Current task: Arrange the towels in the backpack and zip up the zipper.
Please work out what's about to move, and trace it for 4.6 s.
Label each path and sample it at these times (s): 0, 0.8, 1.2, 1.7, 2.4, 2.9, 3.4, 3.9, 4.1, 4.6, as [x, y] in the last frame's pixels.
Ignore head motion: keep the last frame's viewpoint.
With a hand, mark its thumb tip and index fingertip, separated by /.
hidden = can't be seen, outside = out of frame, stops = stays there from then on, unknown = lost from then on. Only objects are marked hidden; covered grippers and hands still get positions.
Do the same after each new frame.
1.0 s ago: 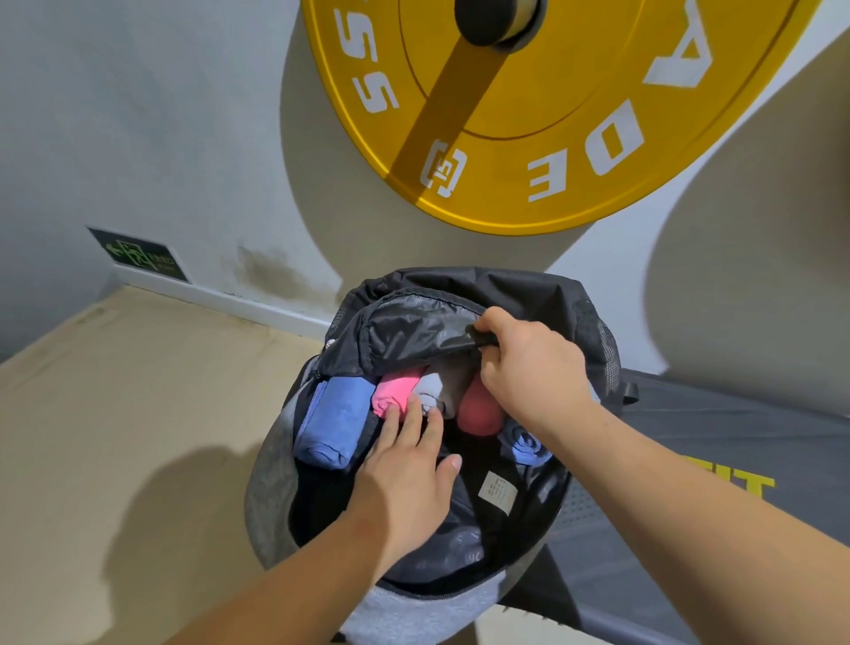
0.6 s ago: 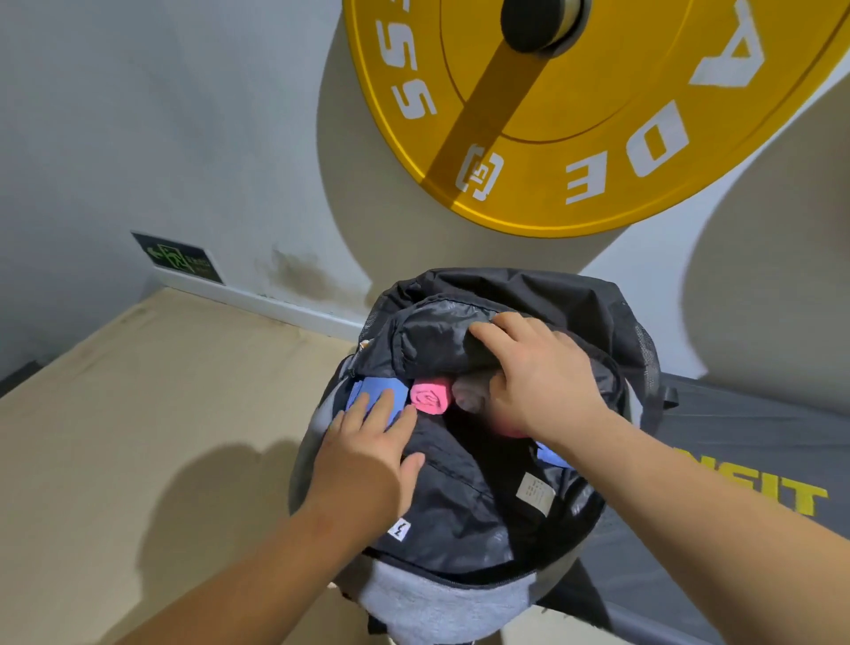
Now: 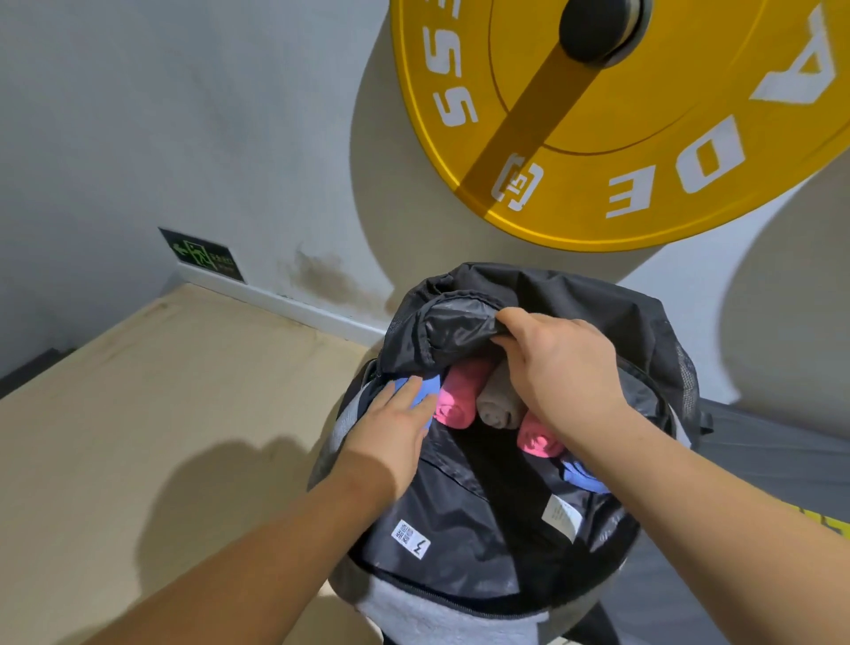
gray and black backpack: [505, 446] [505, 453] [500, 474] [494, 461] [490, 425] [485, 441] [476, 450] [478, 455] [477, 462] [489, 462]
left hand: [416, 423]/[432, 392] [441, 474]/[434, 409] [402, 503]/[408, 450] [280, 442]/[297, 414] [340, 398]/[360, 404] [311, 454]/[313, 472] [334, 577]/[335, 590] [351, 643]/outside [344, 606]/[345, 624] [321, 584]/[351, 570]
right hand: [504, 336]/[512, 332] [488, 354]/[511, 323] [558, 383]/[598, 355] [452, 482]/[471, 464] [347, 475]/[340, 375] [342, 477]/[356, 391] [353, 483]/[354, 410] [411, 623]/[372, 534] [351, 627]/[352, 577] [344, 582]/[357, 583]

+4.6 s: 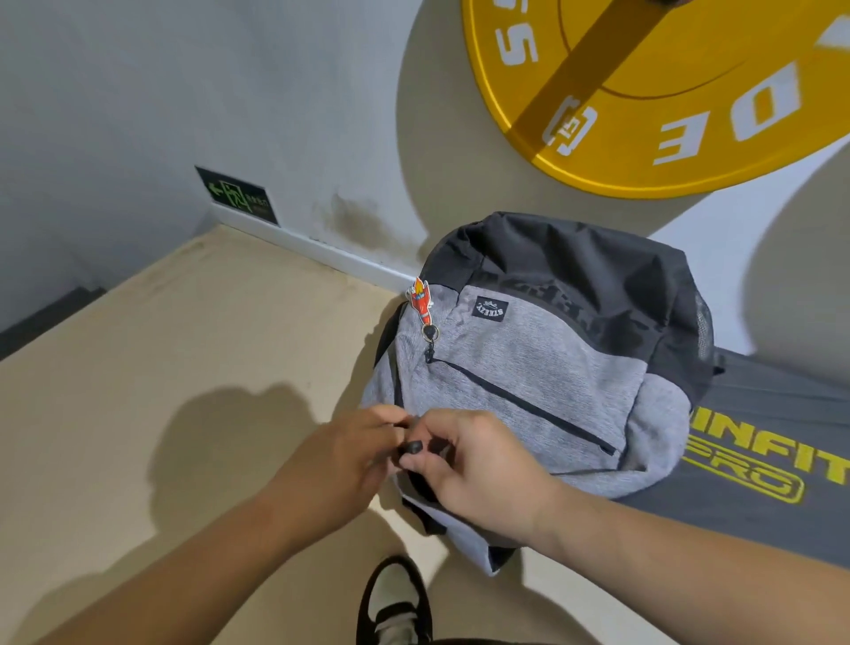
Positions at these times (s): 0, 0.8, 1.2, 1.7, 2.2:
gray and black backpack: [531, 372] [544, 374] [546, 382] [537, 377] [528, 374]
left hand: [386, 460]/[409, 453] [550, 501]/[536, 483] [546, 470]/[531, 460] [534, 478]/[517, 486] [514, 460]/[486, 472]
right hand: [409, 455]/[419, 457] [566, 497]/[591, 506] [681, 453]/[709, 474] [698, 403]/[730, 424] [675, 379]/[642, 406]

